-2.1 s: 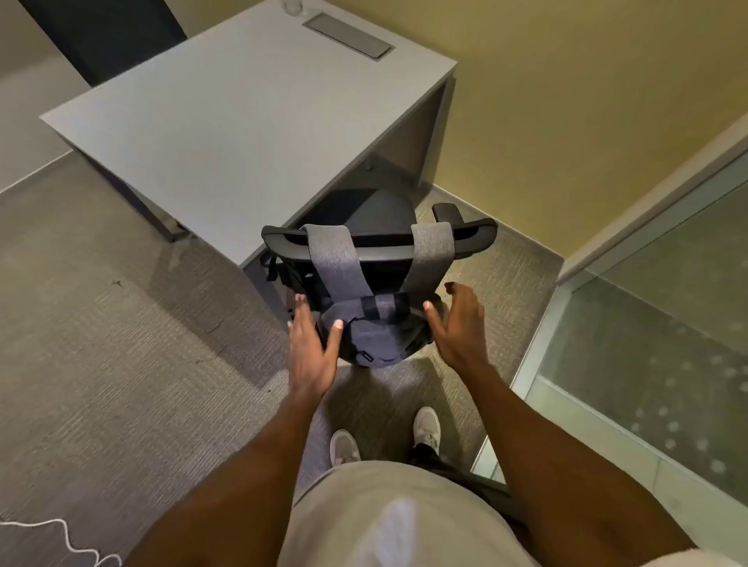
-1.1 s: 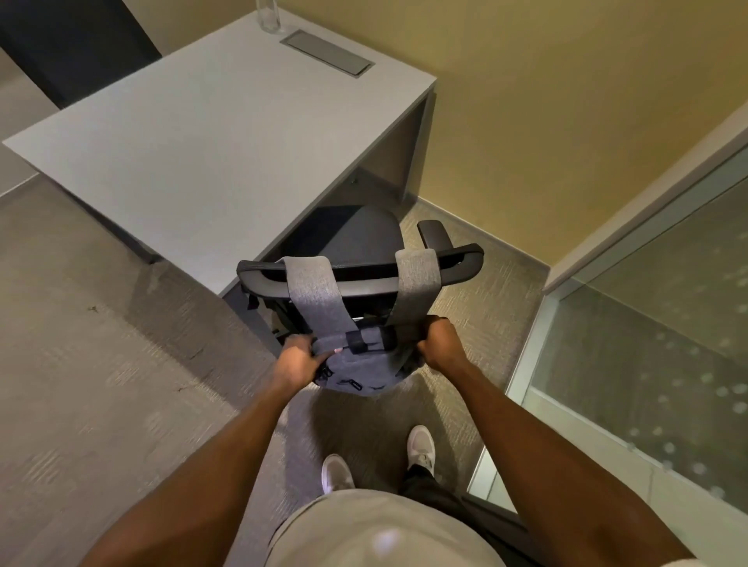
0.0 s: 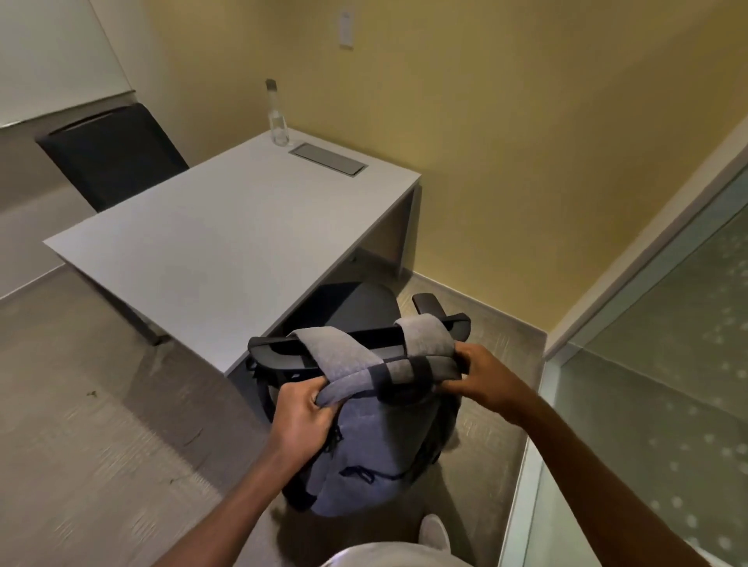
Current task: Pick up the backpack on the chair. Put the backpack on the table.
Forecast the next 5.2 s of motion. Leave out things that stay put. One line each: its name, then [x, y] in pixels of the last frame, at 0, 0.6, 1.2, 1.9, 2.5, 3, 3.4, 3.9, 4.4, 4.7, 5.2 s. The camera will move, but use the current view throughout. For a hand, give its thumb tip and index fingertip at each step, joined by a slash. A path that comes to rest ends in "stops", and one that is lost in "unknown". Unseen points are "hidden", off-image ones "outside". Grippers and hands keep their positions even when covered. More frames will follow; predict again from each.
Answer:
gray backpack: [372, 433] [387, 419] [381, 459] [316, 484] [287, 501] [327, 509] [442, 475] [591, 389] [624, 257] [579, 204] [518, 140]
left hand: [339, 391]/[338, 400] [364, 377]/[360, 388] [360, 415]/[352, 429] [308, 432]/[307, 441] [277, 455]/[260, 476] [319, 460]/[319, 473] [418, 430]/[414, 449] [564, 318]/[555, 327] [606, 190]/[597, 189] [563, 143]/[561, 138] [485, 113]/[484, 111]
right hand: [432, 387]/[427, 363] [465, 309]/[476, 304] [462, 386]/[459, 392] [320, 342]/[328, 336] [257, 380]/[255, 373] [382, 394]/[377, 396] [507, 461]/[514, 415] [662, 351]/[662, 331] [685, 217]/[690, 207] [627, 169]/[626, 164] [546, 135]/[541, 125]

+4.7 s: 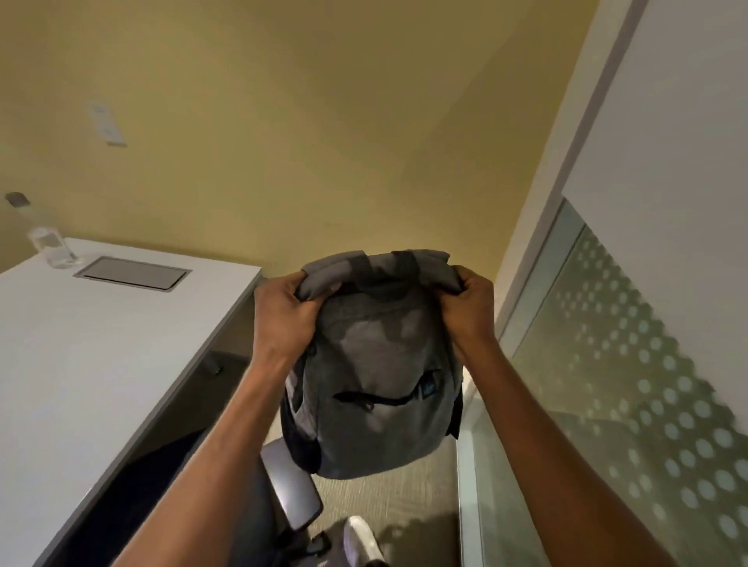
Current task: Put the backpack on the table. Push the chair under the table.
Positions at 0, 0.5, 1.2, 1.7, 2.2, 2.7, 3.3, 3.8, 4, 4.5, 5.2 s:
gray backpack: [374, 368] [309, 297] [208, 252] [187, 252] [188, 251] [200, 244] [198, 227] [191, 228] stops
left hand: [335, 279]/[333, 269] [260, 224]/[261, 222] [157, 168]/[157, 167] [149, 165]/[147, 164] [160, 165]/[145, 171] [184, 174]/[160, 168] [191, 209]/[162, 201] [218, 278]/[191, 268] [229, 308]/[202, 297] [233, 387]/[209, 366] outside
right hand: [431, 283]/[427, 281] [349, 233]/[340, 224] [230, 183]/[231, 176] [201, 180]/[208, 184] [205, 176]/[210, 179] [220, 178]/[231, 182] [227, 196]/[240, 193] [251, 251]/[265, 238] [262, 272]/[276, 258] [264, 351]/[273, 327] outside

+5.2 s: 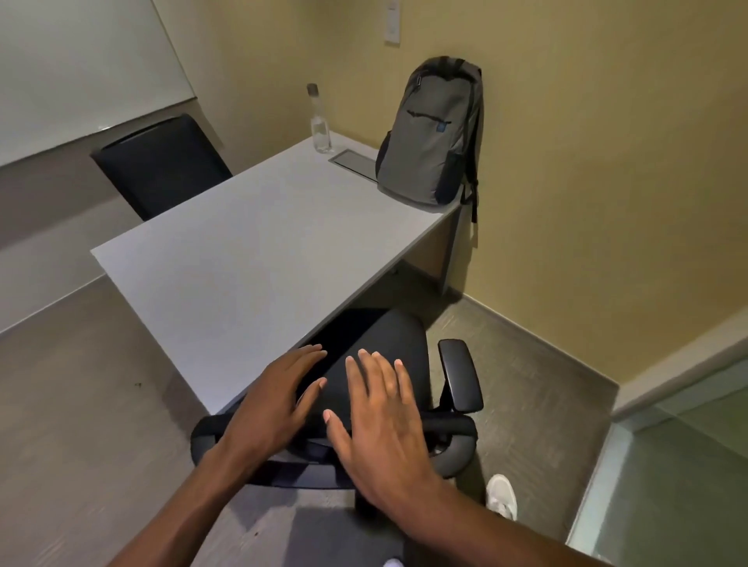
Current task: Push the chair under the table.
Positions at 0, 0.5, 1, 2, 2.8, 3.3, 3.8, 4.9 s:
black office chair: [348, 409] [348, 409] [348, 409] [348, 409] [422, 272] [415, 250] [414, 237] [403, 263]
left hand: [323, 379]/[325, 349] [292, 439]/[295, 412] [299, 433]/[297, 423] [392, 335]/[381, 350] [422, 262]/[409, 288] [406, 239]/[392, 260] [404, 227]/[393, 248] [374, 244]/[347, 256]
right hand: [328, 411]/[355, 363] [329, 444]/[357, 413] [336, 438]/[358, 426] [422, 327]/[421, 319] [441, 251]/[433, 248] [425, 229]/[420, 227] [421, 216]/[416, 215] [392, 236]/[386, 224]

